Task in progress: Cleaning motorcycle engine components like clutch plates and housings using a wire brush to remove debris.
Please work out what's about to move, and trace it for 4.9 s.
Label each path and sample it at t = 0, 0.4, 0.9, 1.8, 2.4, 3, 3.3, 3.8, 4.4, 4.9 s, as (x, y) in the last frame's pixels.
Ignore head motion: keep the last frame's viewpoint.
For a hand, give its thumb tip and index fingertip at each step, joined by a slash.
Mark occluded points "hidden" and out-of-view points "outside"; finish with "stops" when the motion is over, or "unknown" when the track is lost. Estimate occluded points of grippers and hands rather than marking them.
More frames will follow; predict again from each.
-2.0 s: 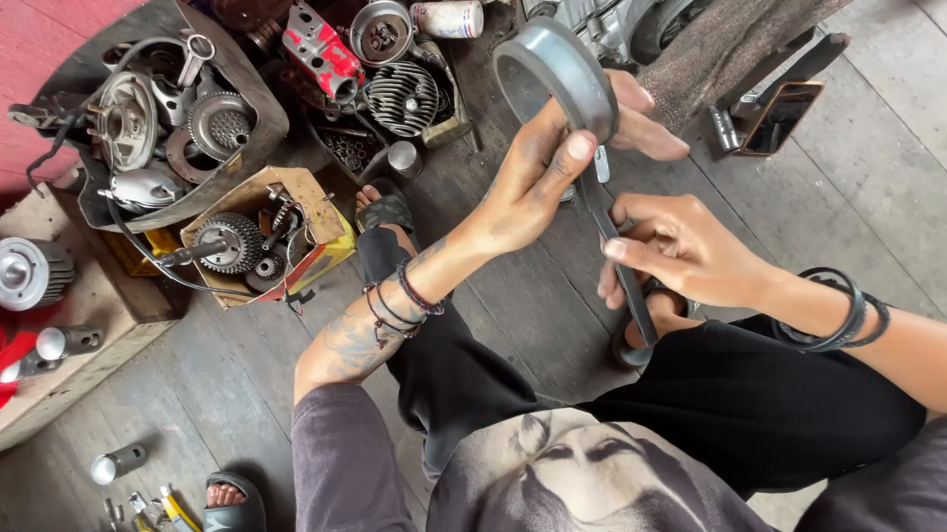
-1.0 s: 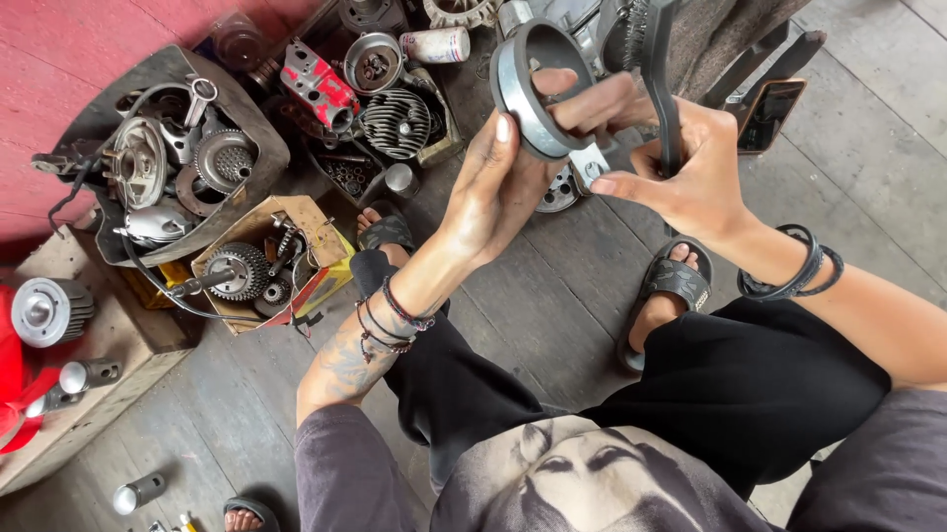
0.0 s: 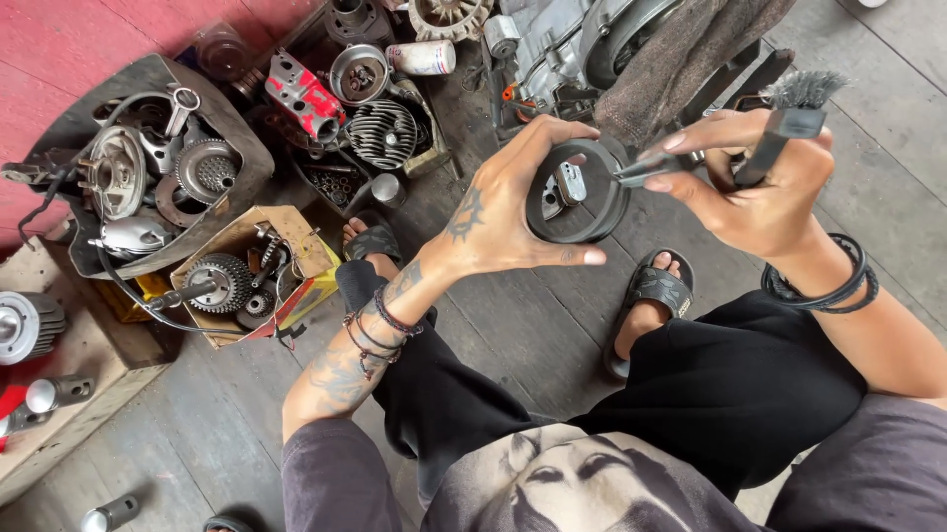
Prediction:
metal ring clamp with two tabs: (579, 189) (545, 180) (548, 175) (537, 205) (520, 191) (521, 192) (541, 199) (552, 157) (541, 155) (564, 138)
black-handled wire brush: (777, 136) (780, 97) (662, 195) (700, 141) (719, 146) (696, 177) (718, 166) (636, 231) (620, 214) (676, 125)
left hand: (608, 261)/(593, 139) (578, 230)/(557, 121) (581, 213)/(553, 121) (578, 216)/(555, 162) (562, 219)/(545, 166) (552, 208)/(553, 175) (580, 242)/(527, 126) (593, 220)/(523, 81) (481, 145)/(504, 127) (546, 201)/(556, 202)
right hand: (649, 178)/(676, 143) (816, 108)/(750, 115) (689, 214)/(681, 185) (701, 139)/(710, 135) (730, 150)/(728, 147) (700, 184)/(701, 179) (742, 204)/(712, 145) (636, 205)/(639, 185) (651, 207)/(622, 183) (708, 123)/(688, 105)

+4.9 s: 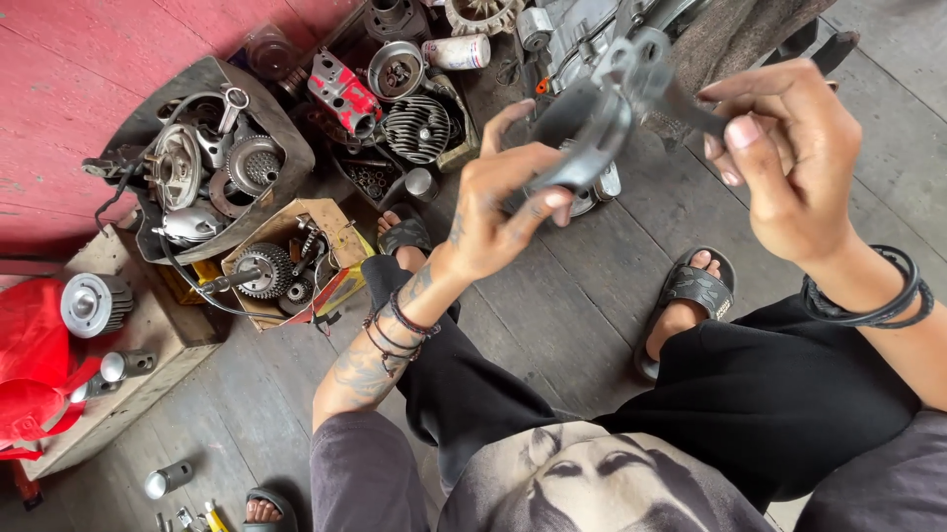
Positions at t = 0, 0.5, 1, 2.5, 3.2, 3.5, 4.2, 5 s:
metal ring clamp with two tabs: (584, 133) (586, 140) (576, 133) (602, 197) (580, 201) (586, 212) (575, 204) (576, 197)
black-handled wire brush: (707, 118) (737, 88) (690, 122) (714, 126) (745, 177) (724, 228) (751, 165) (768, 153)
left hand: (564, 196)/(577, 197) (578, 208)/(571, 196) (566, 202)/(560, 196) (629, 255)/(610, 142) (575, 255)/(598, 167) (595, 202)/(618, 208) (584, 194)/(619, 218) (605, 205)/(618, 210)
right hand: (741, 116)/(721, 97) (765, 95)/(756, 97) (718, 129)/(711, 133) (639, 184)/(712, 170) (767, 184)/(738, 149) (712, 254)/(733, 199) (732, 191)/(749, 148) (756, 163)/(779, 134)

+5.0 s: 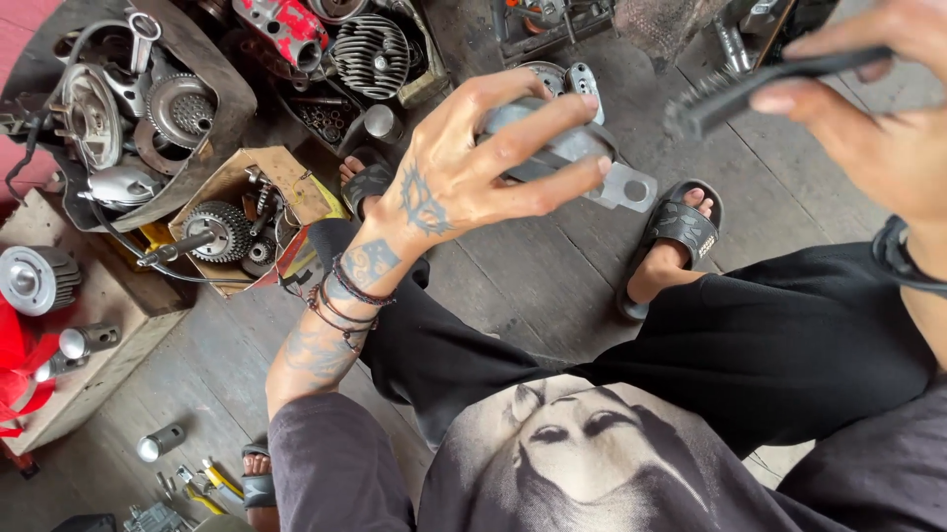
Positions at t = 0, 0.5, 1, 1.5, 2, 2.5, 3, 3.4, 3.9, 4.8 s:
metal ring clamp with two tabs: (550, 145) (531, 110) (566, 114) (561, 127) (553, 137) (559, 123) (524, 91) (545, 128) (548, 131) (549, 146)
black-handled wire brush: (777, 77) (743, 129) (729, 142) (722, 147) (711, 152) (722, 167) (758, 98) (696, 108) (764, 50) (712, 94)
left hand: (585, 152)/(600, 161) (563, 134)/(542, 75) (579, 105)/(597, 89) (583, 129)/(582, 97) (584, 137)/(574, 96) (586, 138)/(577, 83) (565, 140)/(523, 18) (580, 179)/(560, 67) (585, 179)/(556, 69) (585, 201)/(559, 89)
right hand: (761, 89)/(791, 52) (694, 138)/(737, 130) (699, 141)/(718, 142) (688, 153)/(703, 145) (677, 166)/(685, 152) (682, 185)/(691, 168) (746, 95)/(768, 95) (697, 129)/(693, 109) (768, 57)/(774, 28) (718, 111)/(717, 93)

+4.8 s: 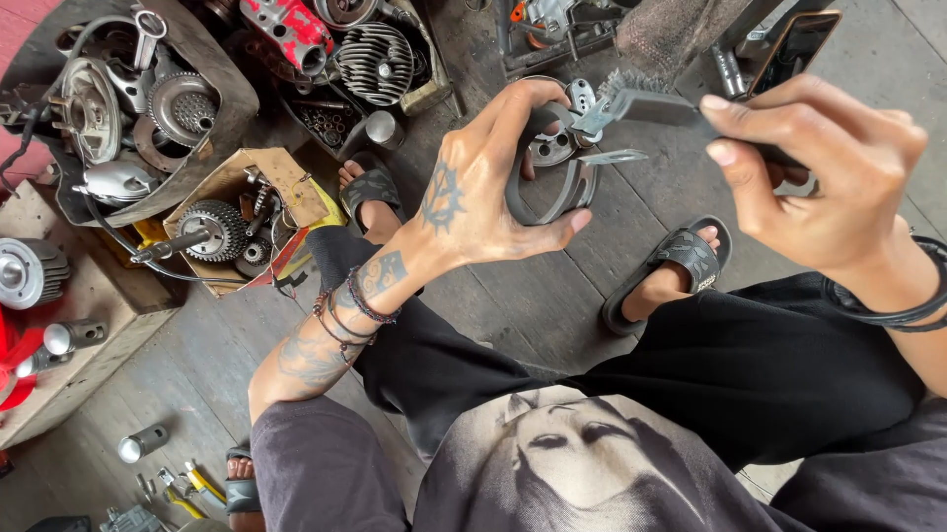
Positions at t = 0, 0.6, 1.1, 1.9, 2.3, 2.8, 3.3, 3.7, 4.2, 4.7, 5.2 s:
metal ring clamp with two tabs: (552, 163) (551, 162) (550, 167) (546, 173) (546, 170) (541, 163) (544, 169) (551, 159) (553, 152) (558, 128) (616, 175)
black-handled wire brush: (710, 118) (757, 108) (744, 124) (732, 137) (669, 155) (694, 130) (812, 73) (688, 162) (762, 95) (656, 147) (679, 109)
left hand: (586, 217)/(564, 108) (586, 215)/(559, 101) (583, 227)/(562, 104) (582, 232)/(556, 113) (580, 224)/(550, 104) (579, 219)/(544, 102) (579, 222)/(551, 108) (581, 204)/(556, 112) (515, 102)/(611, 106) (527, 89)/(580, 95) (592, 195)/(604, 129)
right hand: (716, 135)/(715, 117) (766, 119)/(767, 93) (763, 139)/(756, 115) (744, 144)/(740, 119) (684, 162)/(668, 155) (708, 143)/(697, 127) (835, 97)/(843, 54) (708, 166)/(700, 160) (793, 100)/(774, 78) (614, 209)/(636, 165) (640, 198)/(681, 147)

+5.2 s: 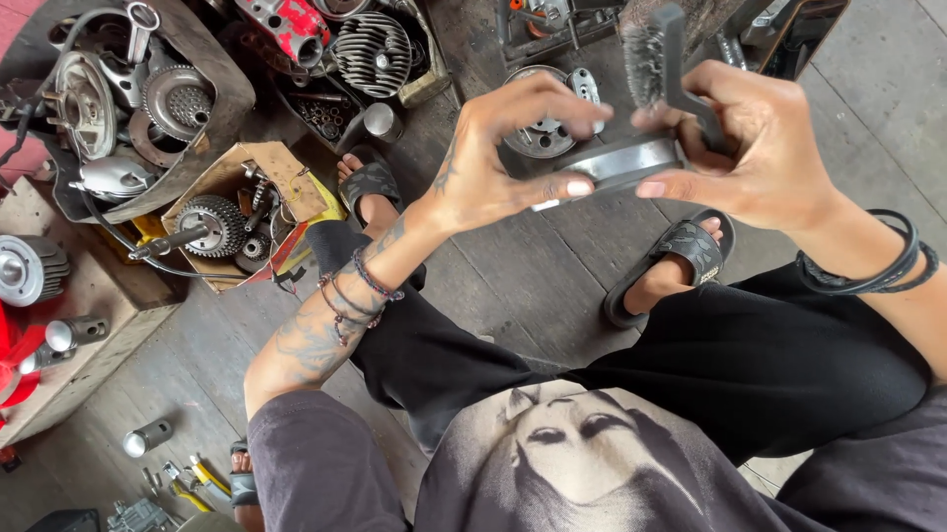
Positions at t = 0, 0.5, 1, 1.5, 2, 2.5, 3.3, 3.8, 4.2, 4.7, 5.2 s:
metal ring clamp with two tabs: (618, 166) (598, 134) (601, 165) (601, 161) (590, 143) (558, 130) (536, 186) hidden hidden hidden (534, 170)
black-handled wire brush: (684, 96) (709, 138) (731, 134) (715, 128) (685, 119) (745, 103) (647, 207) (644, 198) (648, 198) (653, 189) (712, 108)
oval metal filter element: (584, 92) (584, 92) (584, 92) (584, 92) (584, 92) (584, 92) (584, 92) (584, 92) (584, 79) (600, 89) (612, 102)
left hand: (593, 186)/(606, 118) (606, 204)/(591, 165) (617, 226)/(623, 176) (608, 224)/(615, 175) (525, 178)/(561, 132) (547, 151)/(557, 117) (540, 214)/(544, 190) (594, 137)/(608, 122) (599, 136)/(598, 133) (606, 148)/(604, 147) (588, 101)/(586, 82)
right hand: (643, 189)/(685, 136) (725, 141)/(701, 121) (724, 145)/(741, 103) (703, 131)/(715, 109) (682, 113)/(660, 116) (750, 32)/(706, 72) (639, 197)/(656, 226) (641, 188)/(641, 218) (649, 188)/(639, 219) (652, 177)/(641, 208) (722, 117)/(682, 114)

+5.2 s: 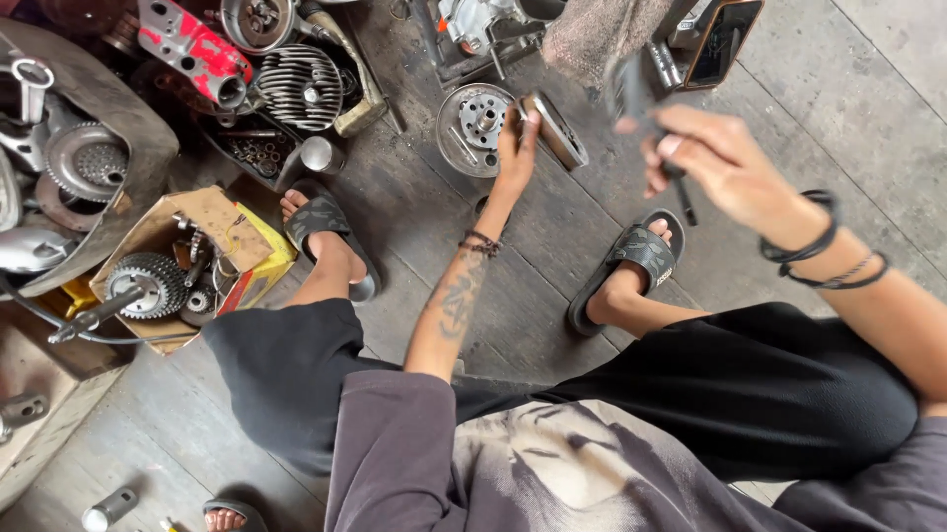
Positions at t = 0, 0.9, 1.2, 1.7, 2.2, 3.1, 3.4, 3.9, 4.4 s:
black-handled wire brush: (654, 133) (596, 257) (600, 211) (627, 251) (573, 215) (613, 150) (590, 226) (638, 198) (649, 234)
oval metal filter element: (555, 130) (486, 402) (487, 364) (536, 380) (507, 265) (550, 295) (495, 282) (502, 290) (548, 302)
left hand: (535, 114)/(532, 92) (480, 262)/(538, 210) (478, 249)/(538, 197) (513, 259)/(562, 211) (465, 226)/(466, 181) (503, 241)/(559, 180) (457, 240)/(485, 184) (452, 239)/(495, 184) (485, 240)/(537, 183)
right hand: (665, 141)/(626, 140) (528, 297)/(615, 251) (550, 248)/(613, 192) (571, 295)/(627, 240) (566, 314)/(562, 229) (641, 166)/(606, 128) (638, 244)/(619, 222) (679, 201)/(668, 178) (682, 192)/(678, 185)

